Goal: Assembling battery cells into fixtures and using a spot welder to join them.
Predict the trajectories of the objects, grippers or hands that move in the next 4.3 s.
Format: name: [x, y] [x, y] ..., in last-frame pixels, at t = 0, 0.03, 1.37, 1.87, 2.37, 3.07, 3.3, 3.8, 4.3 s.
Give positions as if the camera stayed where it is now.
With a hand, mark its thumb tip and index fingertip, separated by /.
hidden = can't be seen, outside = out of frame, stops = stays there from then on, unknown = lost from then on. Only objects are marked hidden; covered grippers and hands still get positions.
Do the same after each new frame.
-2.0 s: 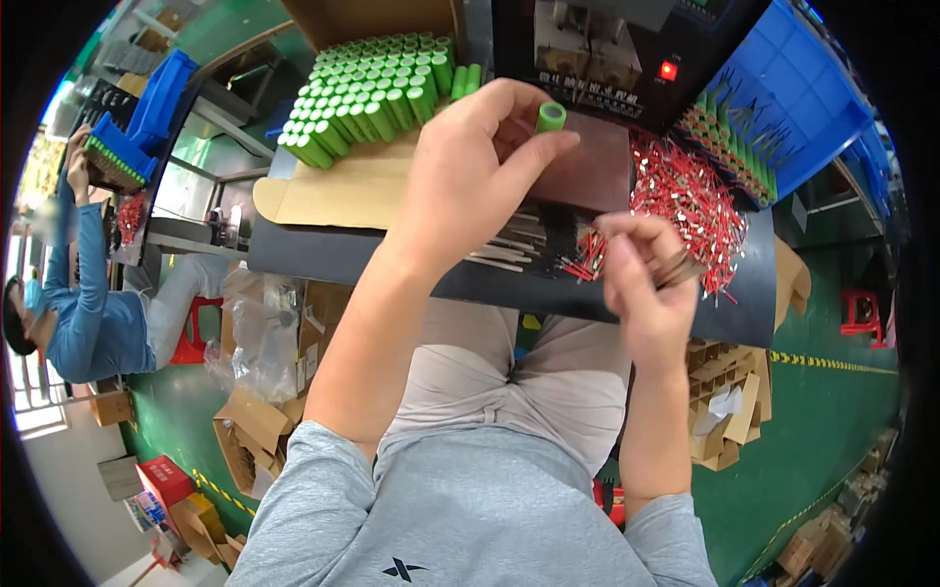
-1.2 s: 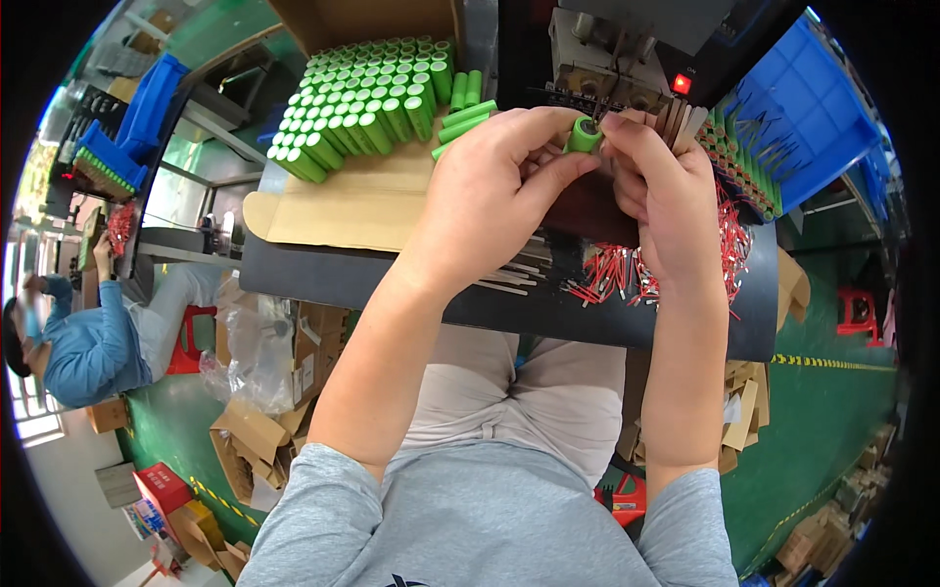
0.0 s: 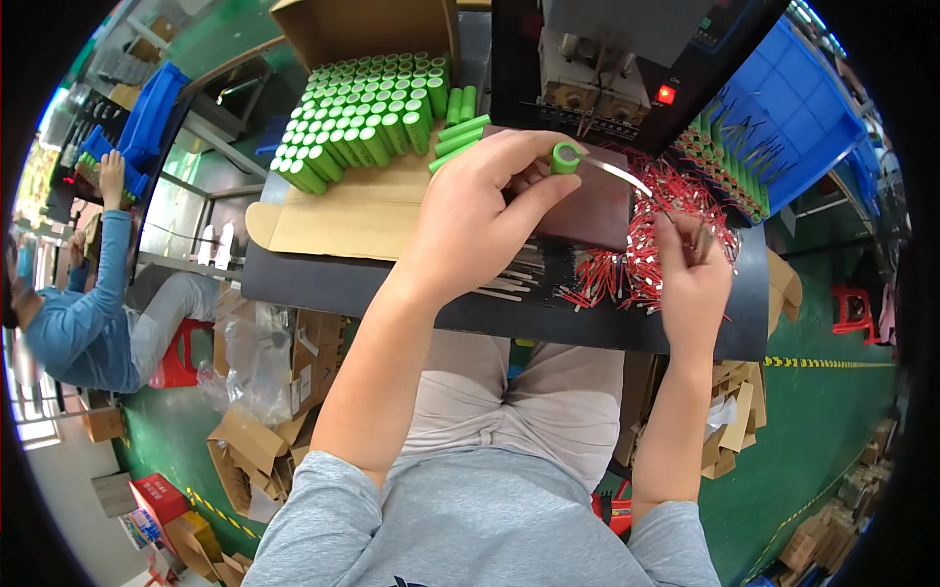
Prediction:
green battery cell: [564, 158] [563, 161] [567, 153] [571, 148] [574, 146] [576, 145] [574, 146] [582, 217] [728, 203]
bundle of nickel strips: [699, 242] [688, 253] [678, 278] [694, 187] [683, 175] [685, 174] [681, 175] [706, 246] [787, 255]
single nickel strip: [617, 172] [616, 174] [554, 228] [548, 227] [547, 231] [548, 231] [546, 231] [546, 310] hidden
short red wire with metal tab: hidden hidden hidden [598, 148] [591, 143] [592, 142] [590, 143] [608, 211] hidden
left hand: [561, 182]/[566, 148] [559, 184]/[566, 151] [567, 177]/[567, 149] [572, 172]/[570, 141] [570, 173]/[568, 138] [573, 171]/[566, 135] [574, 173]/[567, 136] [588, 245]/[584, 211] [550, 309]/[560, 330]
right hand: [662, 212]/[663, 219] [657, 224]/[662, 225] [656, 252]/[656, 247] [628, 154]/[612, 144] [604, 147]/[599, 139] [607, 145]/[603, 136] [604, 144]/[599, 136] [620, 215]/[616, 197] [742, 227]/[748, 213]

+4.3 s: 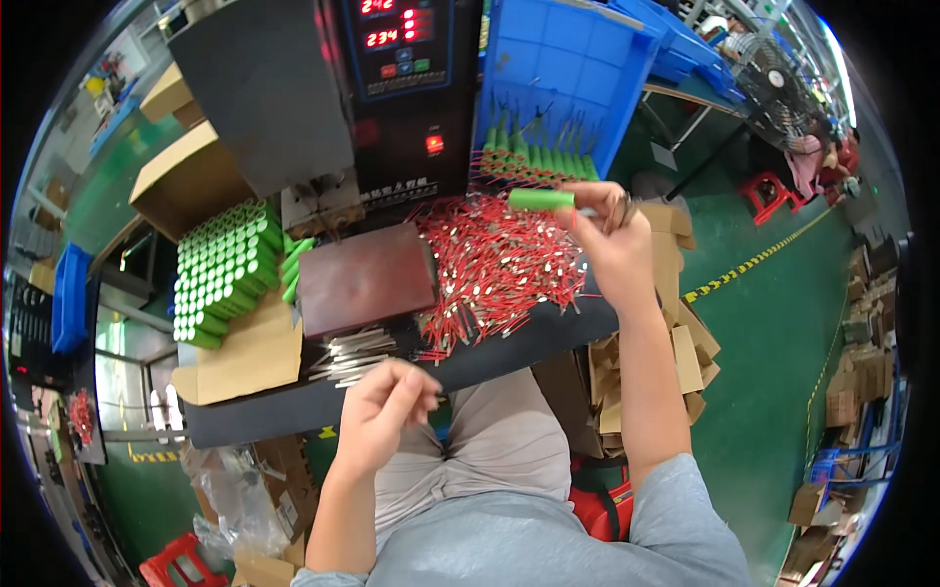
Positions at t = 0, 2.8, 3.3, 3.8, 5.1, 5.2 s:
bundle of nickel strips: [621, 210] [412, 497] [391, 504] [387, 503] hidden hidden
right hand: [562, 213]/[566, 197] [402, 518]/[410, 514] [383, 519]/[400, 514] [383, 520]/[393, 514] [398, 508]/[398, 501] [396, 507]/[396, 500]

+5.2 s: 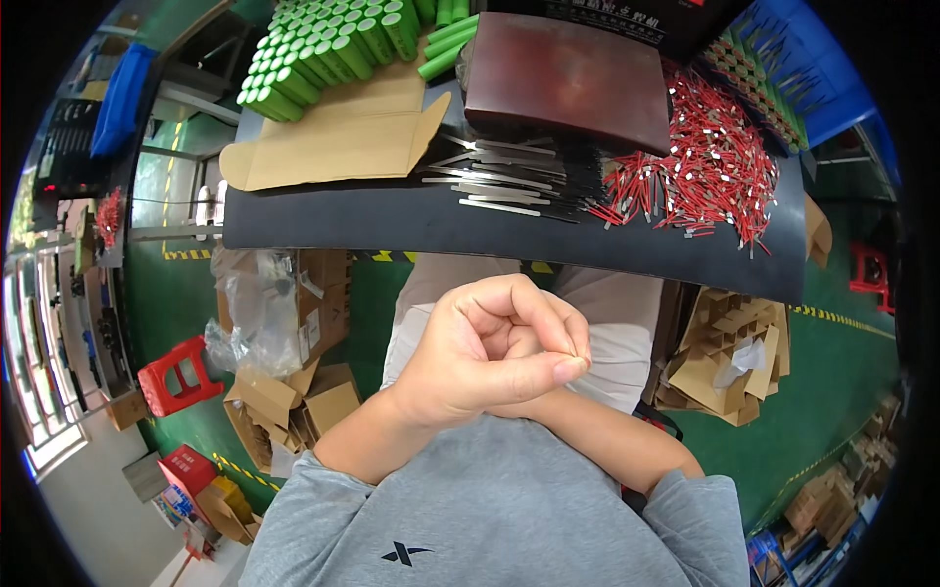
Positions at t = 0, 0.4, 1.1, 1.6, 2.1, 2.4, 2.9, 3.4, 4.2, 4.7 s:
green battery cell: hidden hidden [292, 125] [490, 48] [581, 44] [582, 46] [583, 38] [586, 37] stops
bundle of nickel strips: hidden [472, 368] [471, 362] [691, 208] [711, 55] [693, 46] [712, 46] [711, 35] [699, 20] [699, 20]
single nickel strip: hidden hidden hidden hidden hidden hidden hidden [632, 26] [611, 17] [611, 19]
left hand: [562, 374]/[549, 349] [302, 197]/[325, 171] [306, 130]/[281, 115] [523, 57]/[484, 30] [591, 70]/[572, 35] [584, 71]/[574, 36] [584, 66]/[572, 31] [585, 65]/[575, 28] stops
right hand: [449, 377]/[449, 367] [446, 384]/[455, 387] [445, 376]/[446, 373] [648, 178]/[637, 209] [644, 37]/[626, 43] [649, 26]/[623, 41] [659, 27]/[637, 47] [651, 25]/[644, 61] [624, 10]/[634, 50] [623, 12]/[633, 52]

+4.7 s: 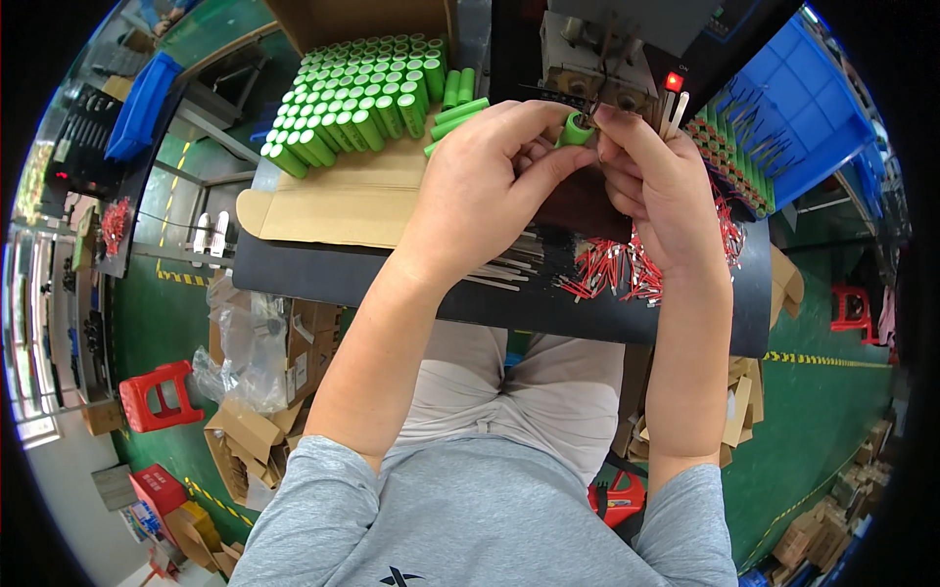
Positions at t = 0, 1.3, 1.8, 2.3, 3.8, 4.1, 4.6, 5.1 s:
green battery cell: [576, 131] [567, 133] [522, 157] [562, 132] [578, 134] [578, 135] [571, 135] [599, 337]
bundle of nickel strips: [670, 116] [689, 147] [662, 257] [703, 275] [698, 173] [698, 173] [690, 172] [702, 334]
single nickel strip: [593, 119] [619, 142] [580, 175] [540, 208] [554, 217] [553, 218] [547, 218] [551, 388]
short red wire with metal tab: hidden hidden hidden hidden [596, 129] [596, 129] [592, 129] [656, 326]
left hand: [574, 160]/[560, 118] [569, 161]/[561, 126] [547, 163]/[552, 130] [574, 155]/[557, 126] [577, 161]/[566, 123] [578, 162]/[568, 125] [563, 159]/[561, 128] [604, 323]/[612, 302]
right hand: [604, 112]/[609, 148] [680, 141]/[663, 150] [640, 245]/[650, 232] [671, 243]/[670, 242] [608, 141]/[606, 123] [608, 142]/[606, 126] [606, 141]/[602, 124] [637, 330]/[634, 296]

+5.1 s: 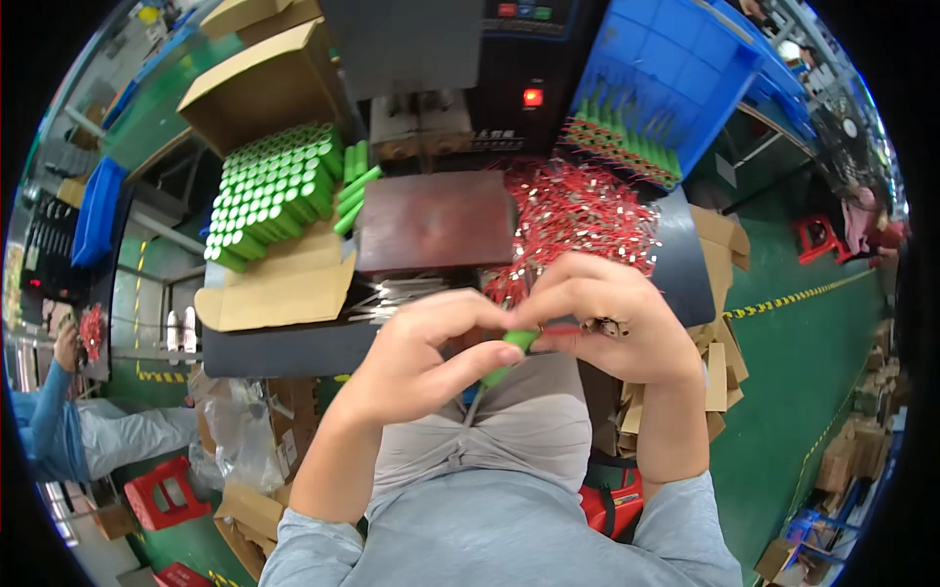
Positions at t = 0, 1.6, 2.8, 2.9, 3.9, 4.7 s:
green battery cell: hidden [227, 260] [427, 190] [431, 191] [445, 181] [446, 181]
bundle of nickel strips: [607, 326] [518, 324] [527, 314] [527, 315] [521, 144] [514, 144]
left hand: [509, 343]/[515, 322] [255, 280]/[214, 247] [439, 207]/[421, 183] [439, 207]/[423, 183] [444, 207]/[435, 174] [445, 208]/[434, 174]
right hand: [544, 340]/[523, 312] [484, 319]/[486, 316] [477, 320]/[480, 315] [477, 319]/[481, 312] [460, 159]/[460, 171] [456, 162]/[463, 179]

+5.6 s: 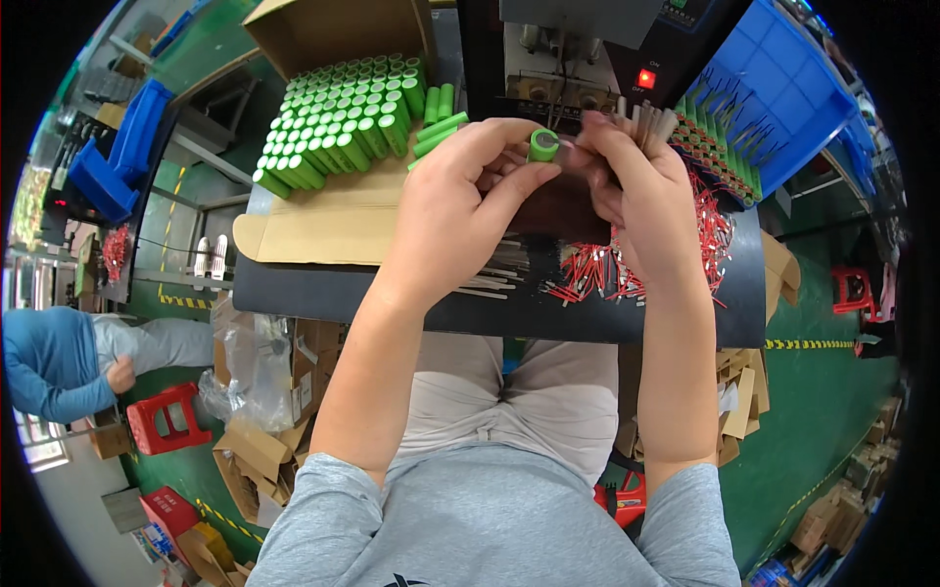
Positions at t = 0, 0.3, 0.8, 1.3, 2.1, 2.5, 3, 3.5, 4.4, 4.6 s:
green battery cell: [542, 147] [552, 179] [508, 178] [528, 149] [544, 148] [549, 145] [552, 137] [554, 137] [583, 234] [591, 338]
bundle of nickel strips: [646, 129] [681, 229] [646, 260] [672, 260] [713, 238] [674, 173] [668, 157] [671, 159] [694, 258] [686, 323]
single nickel strip: [574, 145] [610, 188] [562, 205] [522, 221] [535, 227] [529, 228] [531, 220] [534, 220] [535, 332] [527, 398]
short red wire with metal tab: hidden hidden hidden hidden [647, 197] [571, 138] [568, 130] [570, 130] [619, 231] [650, 331]
left hand: [537, 170]/[536, 137] [551, 208]/[553, 168] [527, 183]/[520, 148] [536, 174]/[529, 143] [547, 171]/[544, 143] [542, 167]/[542, 136] [548, 162]/[541, 125] [549, 162]/[545, 125] [588, 266]/[579, 225] [589, 322]/[598, 303]
right hand: [595, 121]/[585, 141] [654, 212]/[655, 215] [626, 253]/[637, 247] [649, 242]/[649, 236] [658, 204]/[653, 197] [592, 147]/[589, 134] [583, 140]/[584, 130] [584, 139]/[585, 126] [608, 247]/[602, 203] [624, 331]/[624, 293]

